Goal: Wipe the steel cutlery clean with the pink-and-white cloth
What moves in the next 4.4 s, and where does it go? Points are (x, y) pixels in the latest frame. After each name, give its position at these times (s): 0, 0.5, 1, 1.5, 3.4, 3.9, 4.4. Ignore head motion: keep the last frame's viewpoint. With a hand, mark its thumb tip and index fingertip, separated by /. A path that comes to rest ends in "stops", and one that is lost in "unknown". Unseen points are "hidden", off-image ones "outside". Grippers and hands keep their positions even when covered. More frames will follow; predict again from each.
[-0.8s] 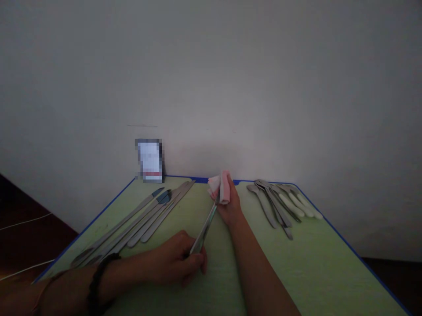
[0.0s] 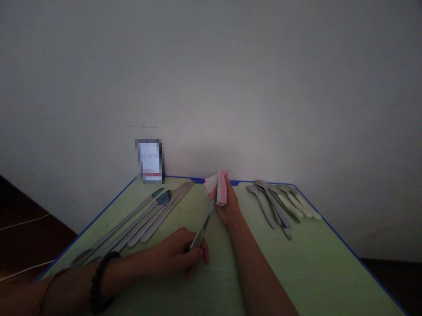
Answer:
left hand: (203, 254)/(207, 263) (199, 263)/(206, 272) (206, 260)/(207, 268) (204, 252)/(211, 241) (203, 259)/(208, 249) (202, 257)/(208, 248) (205, 249)/(211, 243)

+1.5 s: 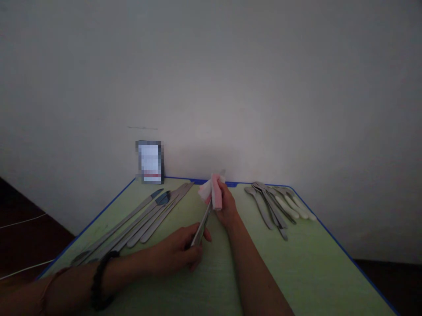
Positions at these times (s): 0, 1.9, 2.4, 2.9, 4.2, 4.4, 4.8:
steel table knife: (208, 212) (207, 216) (206, 216) (209, 213) (221, 208) (205, 208) (216, 209)
pink-and-white cloth: (213, 190) (211, 191) (211, 192) (216, 189) (235, 188) (209, 194) (225, 189)
left hand: (203, 251)/(210, 241) (201, 258)/(207, 248) (200, 256)/(207, 248) (204, 248)/(210, 243) (207, 234)/(199, 253) (204, 225)/(200, 244) (208, 231)/(196, 253)
right hand: (217, 179)/(212, 182) (214, 182)/(210, 185) (213, 184)/(211, 183) (221, 176)/(215, 181) (242, 176)/(235, 179) (210, 183)/(205, 187) (230, 174)/(223, 178)

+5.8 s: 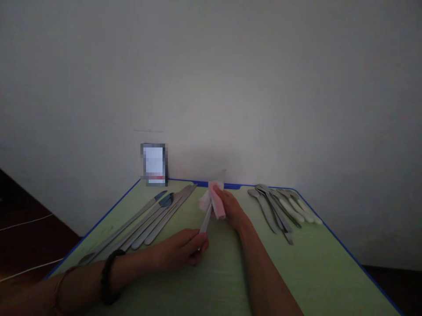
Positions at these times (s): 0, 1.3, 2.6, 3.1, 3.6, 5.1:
steel table knife: (210, 210) (220, 206) (223, 206) (217, 197) (223, 194) (225, 196)
left hand: (211, 236)/(199, 257) (208, 227)/(201, 247) (210, 227)/(211, 239) (207, 217)/(209, 229) (209, 208)/(202, 226) (212, 217)/(203, 235)

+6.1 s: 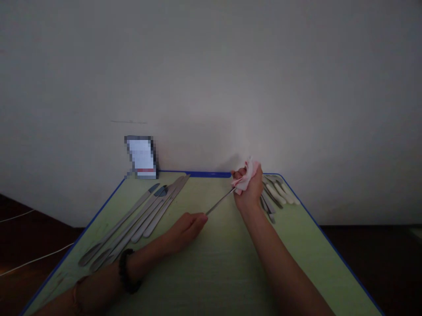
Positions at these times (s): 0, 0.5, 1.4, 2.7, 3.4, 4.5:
steel table knife: (229, 193) (216, 193) (208, 183) (206, 188) (208, 190) (207, 186)
pink-and-white cloth: (247, 176) (217, 182) (203, 186) (203, 200) (225, 212) (209, 191)
left hand: (207, 216)/(197, 231) (205, 216)/(202, 231) (201, 206)/(196, 227) (179, 133)/(191, 148) (174, 145)/(167, 162) (185, 151)/(182, 167)
right hand: (258, 160)/(246, 165) (224, 171)/(212, 181) (210, 172)/(205, 185) (196, 185)/(202, 196) (212, 198)/(221, 211) (203, 185)/(207, 192)

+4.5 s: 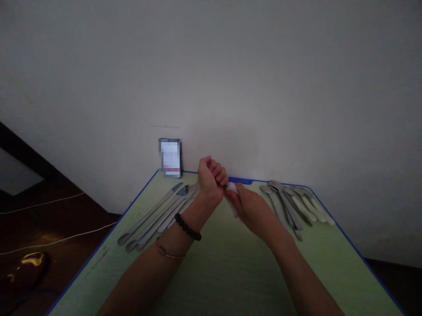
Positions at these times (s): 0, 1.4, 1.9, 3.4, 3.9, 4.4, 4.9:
steel table knife: (232, 191) (212, 180) (226, 185) (261, 198) (267, 201) (277, 184) (280, 192)
pink-and-white cloth: (232, 197) (243, 208) (240, 199) (260, 207) (258, 203) (281, 174) (304, 178)
left hand: (213, 156)/(210, 170) (175, 146)/(170, 160) (197, 153)/(191, 167) (238, 163)/(234, 158) (250, 173)/(246, 171) (259, 206)/(264, 211) (262, 205)/(249, 214)
right hand: (227, 190)/(230, 197) (237, 201)/(240, 206) (235, 197)/(237, 200) (253, 192)/(259, 206) (253, 189)/(259, 202) (299, 160)/(279, 163) (326, 167)/(312, 164)

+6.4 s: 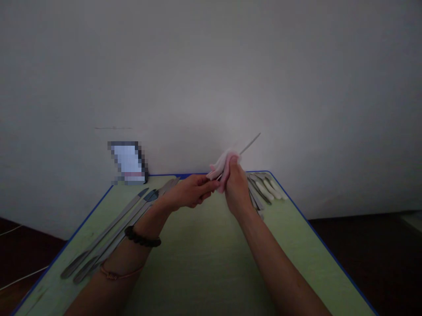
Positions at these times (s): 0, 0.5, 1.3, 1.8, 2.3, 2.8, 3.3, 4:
steel table knife: (231, 163) (237, 166) (235, 164) (237, 172) (235, 177) (234, 177) (235, 179) (231, 173)
pink-and-white cloth: (224, 168) (235, 167) (226, 171) (241, 167) (246, 168) (255, 163) (252, 165) (246, 162)
left hand: (222, 182)/(213, 192) (218, 191)/(214, 199) (220, 180)/(214, 192) (224, 177)/(214, 189) (219, 192)/(208, 200) (220, 189)/(202, 203) (222, 193)/(206, 204) (218, 183)/(218, 188)
right hand: (236, 153)/(222, 164) (247, 152)/(230, 156) (238, 156)/(219, 163) (253, 152)/(241, 154) (260, 152)/(248, 156) (266, 150)/(255, 151) (269, 148)/(253, 153) (264, 150)/(251, 149)

